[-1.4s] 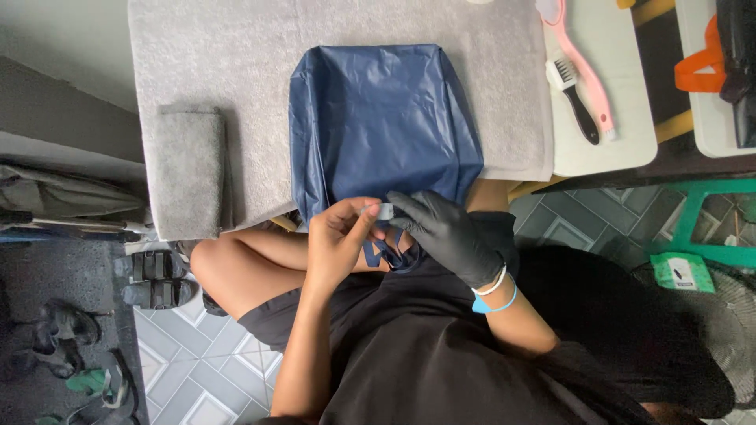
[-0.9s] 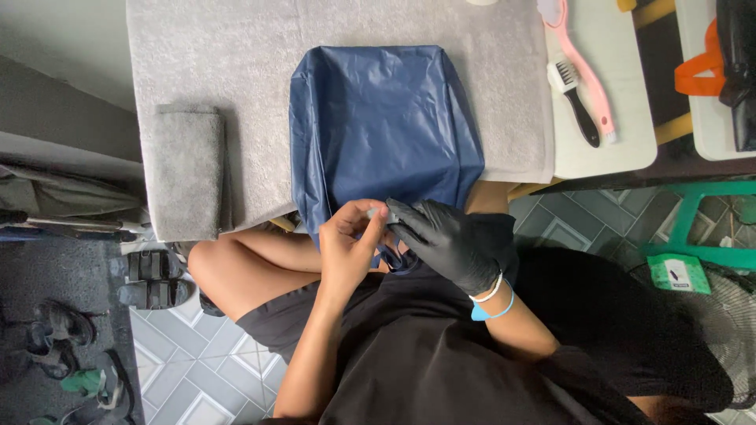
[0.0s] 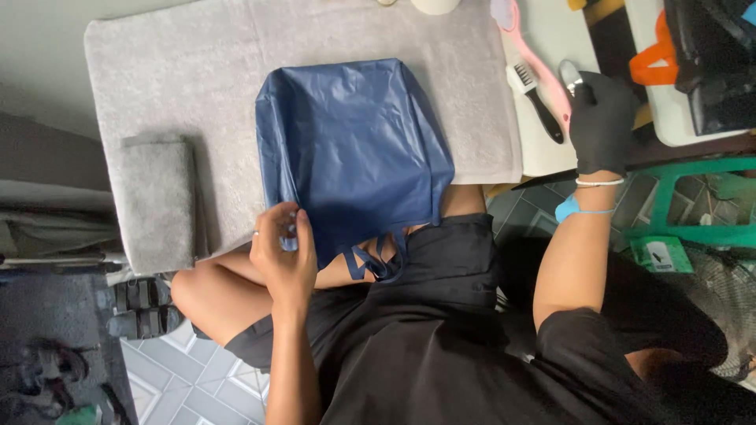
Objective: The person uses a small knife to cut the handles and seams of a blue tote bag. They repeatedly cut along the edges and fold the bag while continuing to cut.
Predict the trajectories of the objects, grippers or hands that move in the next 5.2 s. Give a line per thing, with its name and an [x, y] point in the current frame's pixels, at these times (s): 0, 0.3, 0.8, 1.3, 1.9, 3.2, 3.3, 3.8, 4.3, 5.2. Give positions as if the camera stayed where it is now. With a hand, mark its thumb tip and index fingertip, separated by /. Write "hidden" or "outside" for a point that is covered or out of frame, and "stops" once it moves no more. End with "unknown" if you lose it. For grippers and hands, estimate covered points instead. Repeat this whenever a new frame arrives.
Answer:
blue tote bag: [352, 159] [352, 159] [343, 167] [341, 258] [336, 275] [346, 257] [345, 258] [346, 276] [342, 290] [325, 291]
left hand: [297, 214]/[294, 209] [292, 174]/[275, 166] [262, 164]/[256, 175] [273, 298]/[257, 295] [249, 302]/[239, 293] [265, 260]/[241, 266] [295, 283]/[244, 283] [259, 364]/[274, 342] [317, 370]/[286, 359] [234, 330]/[233, 322]
right hand: [574, 80]/[573, 90] [571, 78]/[573, 59] [403, 107]/[410, 66] [423, 213]/[394, 184] [413, 216]/[416, 211] [429, 199]/[430, 204] [433, 190]/[429, 206] [421, 251]/[414, 225] [409, 261]/[404, 259] [432, 237]/[435, 225]

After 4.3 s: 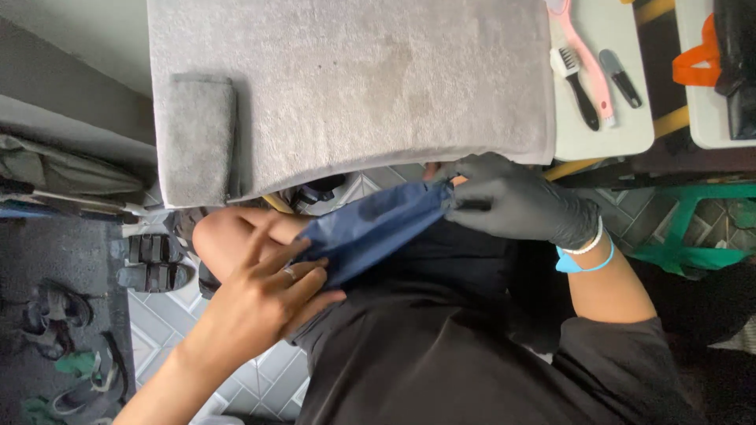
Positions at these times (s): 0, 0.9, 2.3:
blue tote bag: [376, 229] [371, 210] [348, 214]
left hand: [346, 297]/[316, 284] [283, 232]/[282, 225] [295, 233]/[309, 216]
right hand: [442, 213]/[437, 209] [476, 177]/[480, 166] [389, 226]/[394, 212]

